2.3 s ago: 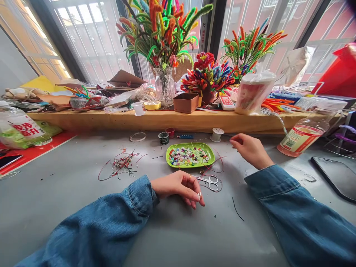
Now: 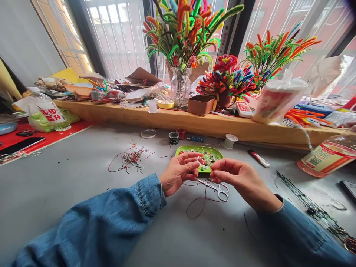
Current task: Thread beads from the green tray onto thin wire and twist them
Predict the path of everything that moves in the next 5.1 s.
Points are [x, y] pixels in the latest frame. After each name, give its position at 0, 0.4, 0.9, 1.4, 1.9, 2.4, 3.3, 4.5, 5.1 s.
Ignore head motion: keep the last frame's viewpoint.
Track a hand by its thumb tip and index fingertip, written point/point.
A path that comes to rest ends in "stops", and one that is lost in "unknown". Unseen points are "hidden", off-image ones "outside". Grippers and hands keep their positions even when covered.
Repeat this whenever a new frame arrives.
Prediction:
small metal ring: [200, 161] [200, 159] [201, 161] [203, 163] [203, 162] [204, 164] [204, 165] [205, 167] [206, 173]
left hand: [200, 163]/[202, 155] [197, 159]/[203, 153] [198, 159]/[205, 157] [201, 163]/[205, 157] [199, 162]/[205, 157] [201, 164]/[206, 160] [201, 165]/[206, 161] [203, 167]/[207, 163] [206, 175]/[212, 168]
right hand: [214, 172]/[213, 170] [212, 171]/[212, 176] [211, 175]/[213, 181] [208, 174]/[210, 182] [212, 174]/[218, 180] [211, 174]/[214, 179] [209, 174]/[208, 179] [209, 174]/[209, 179] [209, 175]/[206, 173]

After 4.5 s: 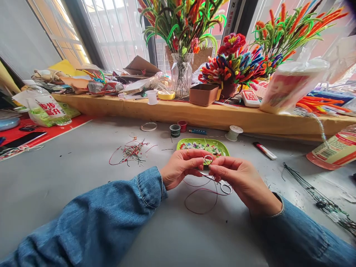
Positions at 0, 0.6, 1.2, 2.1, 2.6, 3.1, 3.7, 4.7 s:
small metal ring: [208, 159] [209, 165] [212, 168] [209, 167] [204, 168] [214, 174] [195, 171] [207, 165]
thin red cord: [207, 191] [205, 190] [205, 191] [206, 192] [202, 188] [202, 186] [247, 132] [217, 152]
left hand: [205, 160]/[210, 156] [209, 167]/[215, 161] [211, 171]/[215, 164] [209, 166]/[210, 164] [207, 158]/[210, 157] [216, 140]/[226, 145] [209, 153]/[212, 162] [207, 165]/[215, 160]
right hand: [213, 167]/[212, 171] [212, 167]/[208, 165] [211, 169]/[210, 170] [208, 170]/[209, 174] [210, 169]/[205, 160] [222, 148]/[216, 157] [305, 111]/[295, 107] [221, 150]/[220, 152]

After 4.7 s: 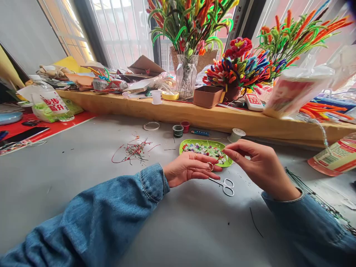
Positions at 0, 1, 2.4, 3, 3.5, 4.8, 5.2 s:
small metal ring: [210, 166] [211, 160] [203, 156] [207, 158] stops
thin red cord: [221, 154] [224, 153] [235, 149] [235, 149] [234, 149] [227, 163] [223, 165]
left hand: [211, 166]/[219, 162] [211, 161]/[207, 159] [203, 152]/[201, 154] [206, 155]/[203, 153] [204, 155]/[202, 154] [204, 153]/[204, 149] [207, 156]/[204, 150]
right hand: [226, 152]/[223, 154] [216, 159]/[215, 163] [204, 163]/[202, 164] [207, 158]/[205, 164] [207, 162]/[205, 165] [229, 153]/[229, 157] [221, 159]/[222, 153]

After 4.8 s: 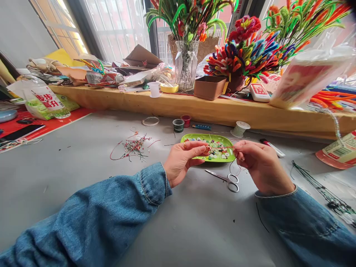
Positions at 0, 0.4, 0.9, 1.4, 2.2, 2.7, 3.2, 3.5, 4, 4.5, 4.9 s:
small metal ring: [208, 151] [210, 151] [213, 157] [214, 157] [218, 158] [212, 158] [208, 154] [210, 155] [210, 155] [202, 146] [189, 131]
thin red cord: [233, 159] [229, 161] [239, 142] [242, 143] [244, 141] [243, 142] [235, 151] [245, 144] [243, 145] [229, 139] [238, 139]
left hand: [207, 148]/[207, 144] [211, 152]/[208, 145] [213, 159]/[215, 152] [212, 159]/[214, 153] [213, 160]/[216, 156] [214, 156]/[213, 154] [210, 153]/[206, 152] [210, 153]/[207, 152] [211, 155]/[208, 154] [202, 146]/[200, 144] [185, 132]/[186, 128]
right hand: [235, 148]/[235, 152] [226, 155]/[228, 148] [220, 161]/[218, 158] [222, 163]/[220, 162] [224, 156]/[227, 164] [227, 153]/[234, 165] [231, 148]/[231, 152] [215, 161]/[207, 153] [212, 165]/[204, 165] [253, 140]/[250, 141] [283, 150]/[289, 148]

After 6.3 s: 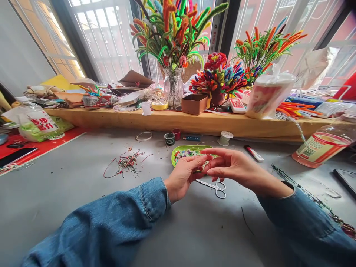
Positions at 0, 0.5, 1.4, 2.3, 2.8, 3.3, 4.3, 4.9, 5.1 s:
small metal ring: [206, 163] [204, 164] [199, 175] [213, 191] stops
thin red cord: [205, 165] [203, 167] [179, 144] [189, 176] [191, 179] [188, 178] [186, 174] [191, 181] [191, 180]
left hand: [208, 156]/[213, 161] [202, 155]/[207, 153] [158, 115]/[160, 115] [196, 136]/[195, 135] [213, 156]/[213, 158] [213, 158]/[213, 156] [195, 134]/[197, 134] [215, 156]/[213, 164] [212, 154]/[212, 154]
right hand: [209, 172]/[199, 153] [208, 171]/[197, 158] [209, 187]/[209, 196] [219, 148]/[209, 151] [212, 151]/[207, 151] [210, 153]/[206, 152] [205, 163]/[203, 172] [212, 152]/[206, 152] [214, 150]/[209, 152]

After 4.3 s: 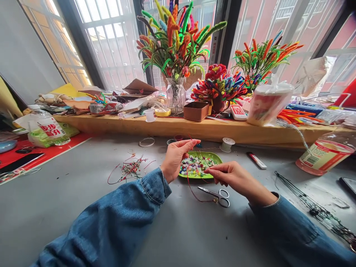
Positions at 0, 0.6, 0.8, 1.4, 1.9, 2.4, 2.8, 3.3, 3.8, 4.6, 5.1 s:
thin red cord: [189, 182] [194, 189] [194, 188] [193, 187] [193, 187] [192, 186] [193, 187] [192, 187] [192, 188] [193, 189] [195, 192]
left hand: [197, 142]/[200, 141] [218, 164]/[216, 172] [215, 162]/[214, 161] [210, 157]/[210, 159] [211, 161]/[211, 160] [206, 155]/[206, 149] [207, 159]/[207, 155] [207, 159]/[206, 157] [205, 159]/[204, 154] [209, 162]/[208, 153] [212, 164]/[211, 155]
right hand: [208, 170]/[206, 179] [214, 160]/[208, 159] [217, 158]/[212, 160] [211, 164]/[207, 166] [213, 163]/[210, 168] [216, 159]/[213, 163] [216, 159]/[211, 162] [210, 163]/[205, 162] [213, 161]/[207, 162] [212, 162]/[210, 168] [214, 163]/[210, 166]

